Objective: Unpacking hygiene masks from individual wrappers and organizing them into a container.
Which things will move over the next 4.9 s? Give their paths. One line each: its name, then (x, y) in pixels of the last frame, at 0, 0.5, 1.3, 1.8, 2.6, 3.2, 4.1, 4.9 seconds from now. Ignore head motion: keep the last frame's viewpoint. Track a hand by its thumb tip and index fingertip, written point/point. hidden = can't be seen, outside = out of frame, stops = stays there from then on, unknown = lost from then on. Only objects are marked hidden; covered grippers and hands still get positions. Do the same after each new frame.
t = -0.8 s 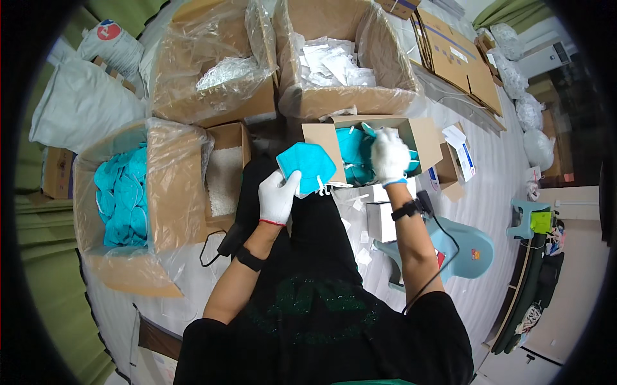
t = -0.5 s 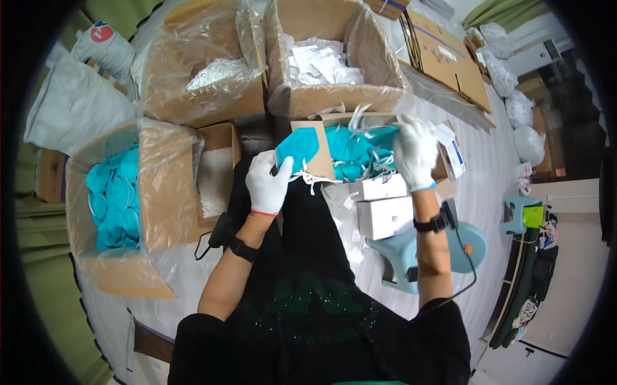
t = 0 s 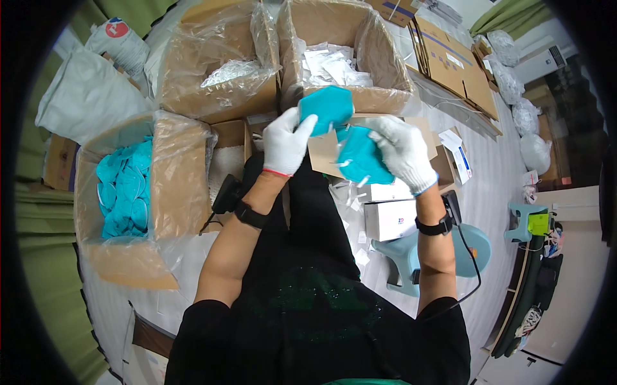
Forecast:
teal face mask: (326, 108) (308, 114) (302, 121) (286, 134) (286, 150) (278, 151) (243, 190) hidden
teal face mask: (362, 157) (334, 125) (304, 122) (288, 135) (288, 152) (280, 151) (245, 191) hidden
white elastic mask straps: hidden (322, 168) (312, 159) (296, 176) (292, 211) (278, 205) (355, 213) (355, 203)
left hand: (312, 119)/(312, 112) (307, 121)/(309, 123) (280, 115)/(298, 118) (282, 110)/(277, 125) (279, 149)/(297, 155) (253, 137)/(262, 137) (222, 174)/(223, 180) (287, 178)/(297, 168)
right hand: (373, 135)/(367, 126) (364, 107)/(372, 94) (330, 138)/(322, 139) (312, 152)/(310, 164) (308, 156)/(307, 149) (271, 179)/(278, 194) (355, 208)/(352, 223) (369, 158)/(370, 189)

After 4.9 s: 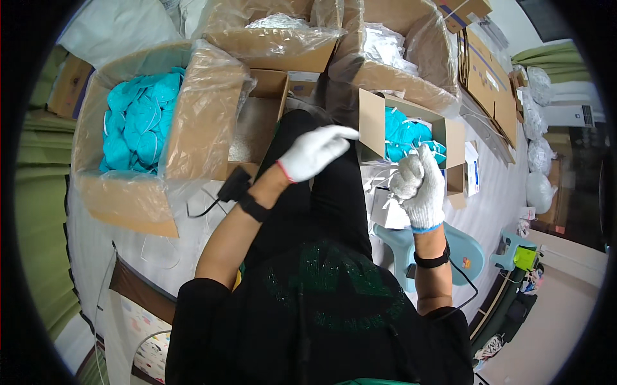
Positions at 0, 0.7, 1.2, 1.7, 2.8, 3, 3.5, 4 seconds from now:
white elastic mask straps: (403, 183) (392, 180) (380, 238) (421, 176) (376, 179) (348, 199) (379, 248) (370, 165)
left hand: (341, 141)/(349, 133) (377, 188)/(370, 195) (350, 260)/(344, 255) (240, 117)/(232, 109) (361, 192)/(350, 200) (332, 213)/(323, 209) (293, 255)/(283, 247) (317, 146)/(313, 129)
right hand: (426, 145)/(421, 174) (435, 148)/(425, 167) (366, 257)/(380, 254) (427, 162)/(422, 176) (386, 146)/(375, 161) (346, 200)/(354, 200) (393, 249)/(402, 247) (386, 147)/(374, 151)

